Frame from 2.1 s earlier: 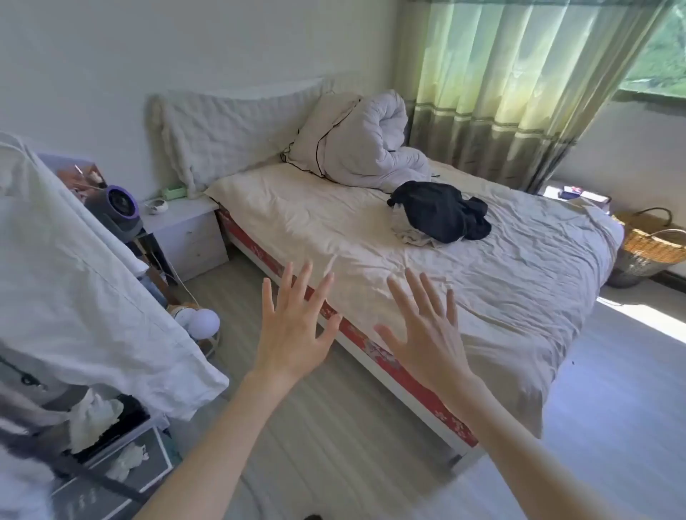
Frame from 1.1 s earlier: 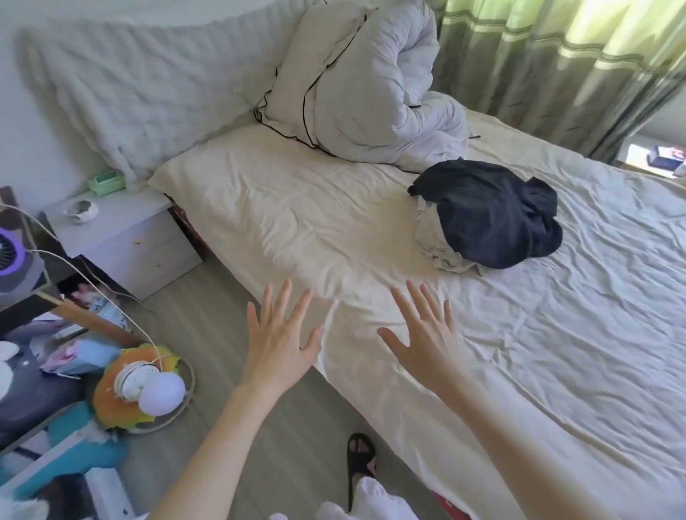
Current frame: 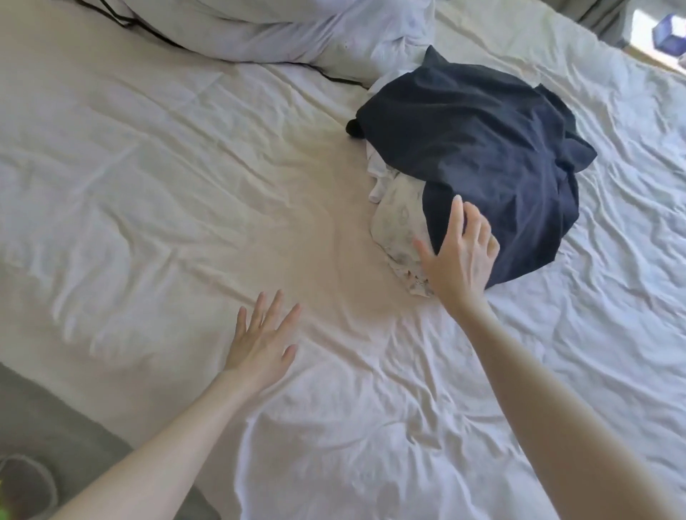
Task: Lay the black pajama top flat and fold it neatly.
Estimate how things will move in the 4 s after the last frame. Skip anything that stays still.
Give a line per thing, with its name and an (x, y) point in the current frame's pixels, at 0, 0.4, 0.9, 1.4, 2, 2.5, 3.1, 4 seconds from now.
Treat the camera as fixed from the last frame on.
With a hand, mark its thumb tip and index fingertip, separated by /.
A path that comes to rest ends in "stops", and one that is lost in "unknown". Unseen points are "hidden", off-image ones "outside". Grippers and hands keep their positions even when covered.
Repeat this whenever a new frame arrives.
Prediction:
black pajama top with white piping: (482, 161) (472, 172) (446, 221) (317, 304) (319, 326) (328, 330) (323, 325) (330, 331)
left hand: (293, 339)/(295, 298) (296, 342)/(297, 310) (320, 331)/(326, 324) (140, 448)/(128, 426) (234, 435)/(248, 413) (283, 378)/(284, 354) (358, 365)/(350, 340) (372, 378)/(357, 350)
right hand: (423, 235)/(461, 198) (443, 231)/(432, 219) (320, 371)/(313, 363) (307, 351)/(312, 313) (325, 390)/(329, 386) (390, 284)/(383, 290) (399, 393)/(401, 401) (435, 387)/(430, 380)

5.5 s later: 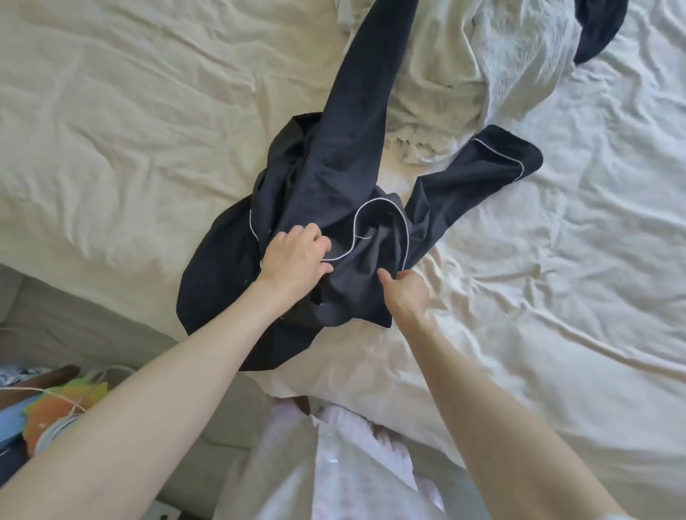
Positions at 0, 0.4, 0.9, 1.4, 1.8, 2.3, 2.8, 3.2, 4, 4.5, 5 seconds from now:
black pajama top with white piping: (316, 241) (315, 243) (255, 234) hidden hidden hidden hidden hidden hidden hidden hidden
left hand: (332, 256)/(325, 240) (302, 205)/(305, 210) (16, 53)/(89, 101) unknown
right hand: (386, 268)/(392, 287) (424, 241)/(411, 252) (432, 18)/(448, 66) unknown

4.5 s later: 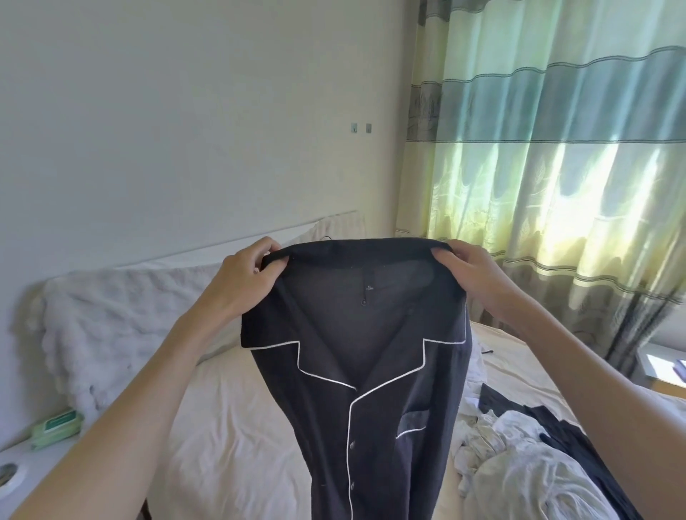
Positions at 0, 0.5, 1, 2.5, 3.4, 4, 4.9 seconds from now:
black pajama top with white piping: (364, 423) (355, 437) (358, 466) (345, 480) (333, 473) (346, 469) (363, 444)
left hand: (284, 254)/(287, 264) (283, 276)/(297, 284) (279, 326)/(294, 327) (344, 323)/(348, 323) (321, 324)/(321, 321) (325, 336)/(318, 321) (290, 292)/(293, 299)
right hand: (432, 246)/(421, 253) (430, 276)/(418, 290) (420, 315)/(404, 322) (379, 389)/(374, 373) (406, 341)/(391, 335) (378, 314)/(378, 312) (439, 294)/(440, 301)

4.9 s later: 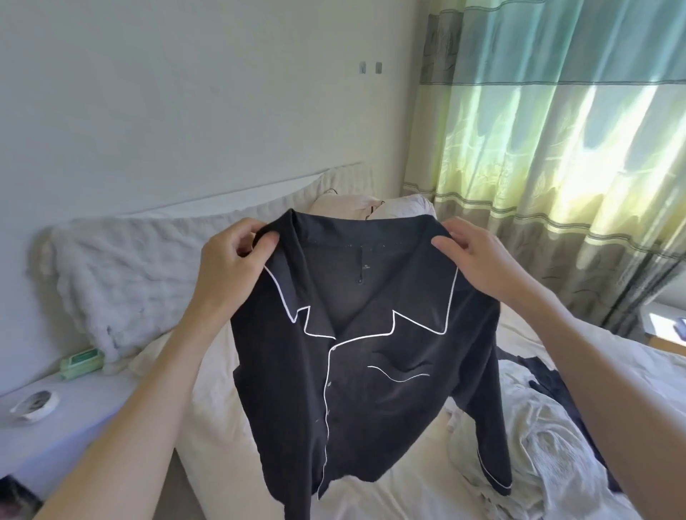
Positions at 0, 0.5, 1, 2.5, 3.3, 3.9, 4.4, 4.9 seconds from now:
black pajama top with white piping: (348, 375) (352, 457) outside (338, 477) (316, 466) (308, 464) (323, 474) (305, 457)
left hand: (277, 229)/(281, 237) (260, 297)/(263, 304) (116, 499)/(110, 506) (299, 375)/(296, 367) (233, 452)/(228, 457) (235, 413)/(234, 408) (250, 396)/(250, 401) (219, 438)/(215, 437)
right hand: (433, 237)/(434, 245) (441, 278)/(436, 286) (547, 462)/(531, 462) (356, 376)/(364, 366) (286, 475)/(292, 451) (290, 427)/(296, 414) (303, 378)/(314, 376) (272, 422)/(278, 404)

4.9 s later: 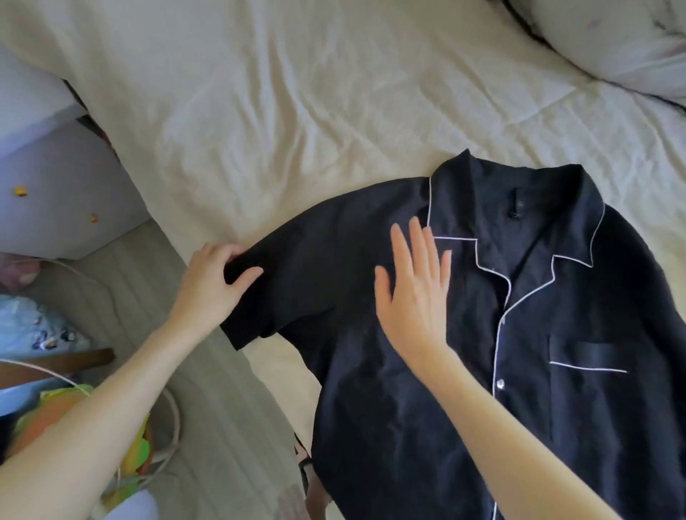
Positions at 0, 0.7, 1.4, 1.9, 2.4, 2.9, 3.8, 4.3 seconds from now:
black pajama top with white piping: (488, 397) (487, 413) (498, 437) (510, 474) (544, 469) (567, 477) (486, 422) (486, 418)
left hand: (258, 267)/(248, 256) (275, 354)/(272, 346) outside outside outside outside (475, 444)/(470, 432) (560, 348)/(544, 312)
right hand: (382, 267)/(398, 228) (352, 391)/(370, 348) outside outside outside outside outside/(663, 412) outside

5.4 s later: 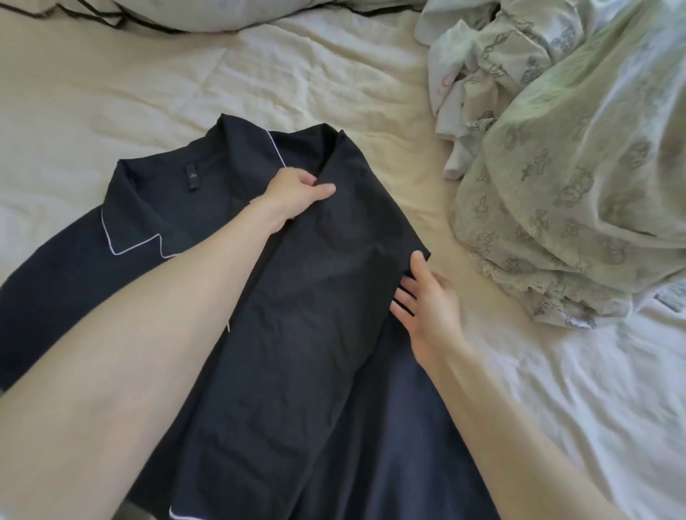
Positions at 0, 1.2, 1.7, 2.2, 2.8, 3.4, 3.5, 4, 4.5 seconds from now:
black pajama top with white piping: (257, 365) (228, 419) (223, 426) (241, 408) (222, 414) (180, 396) (186, 393) (133, 408) (189, 406)
left hand: (335, 182)/(326, 188) outside/(144, 518) outside/(133, 479) outside outside outside outside outside outside/(24, 348)
right hand: (412, 251)/(400, 261) outside outside/(245, 495) outside/(265, 475) (211, 507)/(232, 456) (57, 373)/(47, 320) (67, 373)/(54, 319) (62, 368)/(59, 319) (83, 421)/(93, 418)

